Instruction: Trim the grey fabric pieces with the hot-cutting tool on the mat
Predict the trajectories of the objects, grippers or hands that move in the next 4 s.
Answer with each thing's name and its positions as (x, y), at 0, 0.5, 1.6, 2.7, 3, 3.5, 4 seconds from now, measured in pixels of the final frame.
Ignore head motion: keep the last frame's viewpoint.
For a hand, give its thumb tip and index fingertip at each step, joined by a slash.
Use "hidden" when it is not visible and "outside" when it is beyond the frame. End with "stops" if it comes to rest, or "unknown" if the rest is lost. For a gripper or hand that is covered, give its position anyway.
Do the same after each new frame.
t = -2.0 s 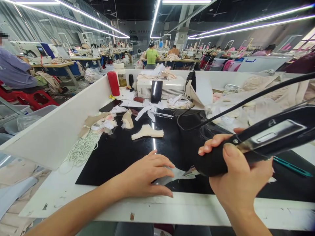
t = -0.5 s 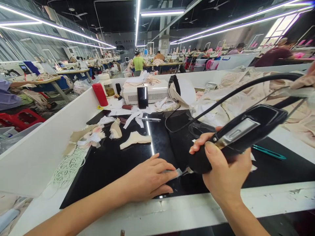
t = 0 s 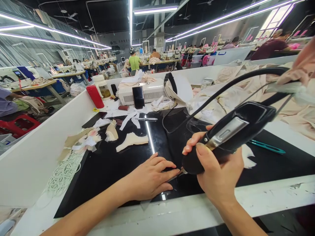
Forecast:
black hot-cutting tool: (228, 136) (226, 137) (220, 110) stops
sheer grey fabric piece: (165, 180) (165, 180) (165, 180) (146, 158) (136, 138) (137, 139) (132, 139)
left hand: (174, 190)/(180, 174) (175, 189)/(181, 174) (156, 172)/(155, 173) (144, 158)/(142, 151) (131, 136)/(128, 133) (131, 140)/(133, 139) (129, 139)/(130, 139)
right hand: (192, 141)/(207, 132) (192, 142)/(206, 136) (187, 162)/(185, 156) (149, 148)/(149, 151) (140, 132)/(142, 135) (140, 137)/(142, 133) (135, 148)/(134, 148)

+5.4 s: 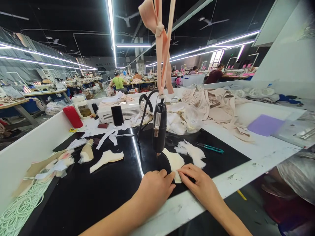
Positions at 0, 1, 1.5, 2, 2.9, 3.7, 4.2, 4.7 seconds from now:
sheer grey fabric piece: (175, 164) (189, 137) (156, 207) (132, 196) (124, 188) stops
left hand: (172, 186)/(172, 176) (174, 185)/(176, 177) (164, 178)/(164, 185) (138, 179)/(134, 183) (123, 171)/(124, 172) (123, 181)/(129, 181) stops
right hand: (179, 172)/(175, 175) (221, 126)/(208, 132) (168, 174)/(166, 187) (157, 186)/(155, 189) (149, 188)/(144, 182) (193, 149)/(196, 144) (190, 151)/(192, 146) unknown

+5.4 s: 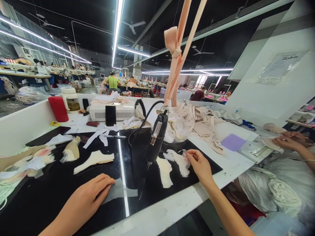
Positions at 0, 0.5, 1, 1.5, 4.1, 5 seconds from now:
sheer grey fabric piece: (181, 159) (182, 162) (127, 207) (120, 231) (123, 206) outside
left hand: (110, 184)/(115, 185) (109, 184)/(115, 184) (136, 207)/(134, 198) (132, 205)/(127, 202) (107, 201)/(96, 219) outside
right hand: (186, 151)/(186, 149) (185, 150)/(185, 151) (131, 193)/(129, 194) (126, 201)/(124, 200) unknown

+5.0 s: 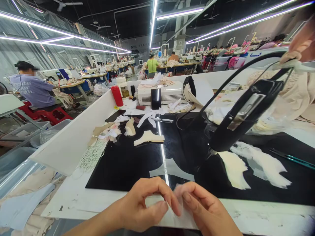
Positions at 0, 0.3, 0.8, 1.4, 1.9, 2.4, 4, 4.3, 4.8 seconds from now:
black hot-cutting tool: (245, 116) (245, 116) (245, 116) (245, 116) (245, 116) (245, 116) hidden (240, 120) (213, 122)
sheer grey fabric piece: (175, 208) (169, 191) (169, 165) (168, 165) (168, 166) (171, 164) stops
left hand: (171, 202)/(170, 210) (176, 177)/(171, 177) (170, 167)/(168, 164) (167, 171)/(163, 176) (167, 172)/(163, 177) (178, 176)/(178, 173) (179, 182)/(176, 177) stops
right hand: (181, 189)/(179, 204) (174, 179)/(176, 191) (184, 171)/(179, 171) (181, 174)/(175, 172) (181, 176)/(176, 172) (181, 172)/(176, 172) unknown

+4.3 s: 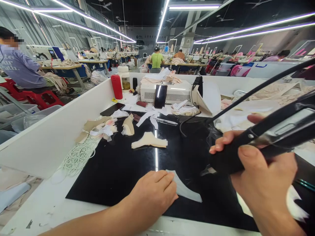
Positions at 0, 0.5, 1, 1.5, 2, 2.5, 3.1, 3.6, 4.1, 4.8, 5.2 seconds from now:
black hot-cutting tool: (266, 138) (234, 135) (231, 134) (226, 134) (216, 134) (269, 146) (285, 162) (285, 161) (288, 158) (294, 165) (290, 157)
left hand: (177, 195)/(175, 186) (178, 195)/(174, 187) (178, 194)/(174, 186) (178, 194)/(174, 187) (179, 192)/(174, 186) (177, 193)/(176, 186) (175, 194)/(175, 185) (194, 214)/(192, 194) (193, 214)/(192, 194) (193, 213)/(193, 194) (187, 212)/(191, 191)
right hand: (229, 137)/(247, 117) (198, 140)/(207, 128) (195, 139)/(205, 130) (191, 139)/(200, 130) (185, 138)/(193, 130) (226, 151)/(233, 137) (236, 165)/(241, 148) (238, 165)/(242, 148) (236, 162)/(243, 148) (240, 167)/(247, 152) (235, 164)/(249, 149)

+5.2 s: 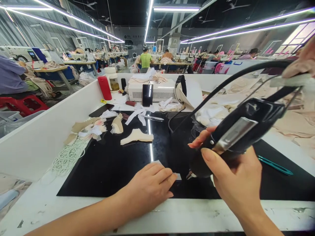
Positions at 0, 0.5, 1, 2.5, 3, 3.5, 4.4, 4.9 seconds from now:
black hot-cutting tool: (236, 136) (194, 138) (181, 139) (178, 148) (200, 139) (196, 130) (192, 138) (186, 145)
left hand: (174, 195)/(176, 177) (141, 190)/(143, 179) (144, 188)/(142, 185) (134, 187)/(141, 187) (144, 177)/(150, 174) (152, 188)/(161, 168) (154, 197)/(164, 168) (155, 202)/(166, 164)
right hand: (199, 145)/(211, 133) (161, 152)/(171, 135) (151, 151)/(162, 137) (151, 158)/(160, 144) (174, 139)/(186, 129) (170, 135)/(180, 126) (168, 145)/(176, 134) (160, 154)/(168, 140)

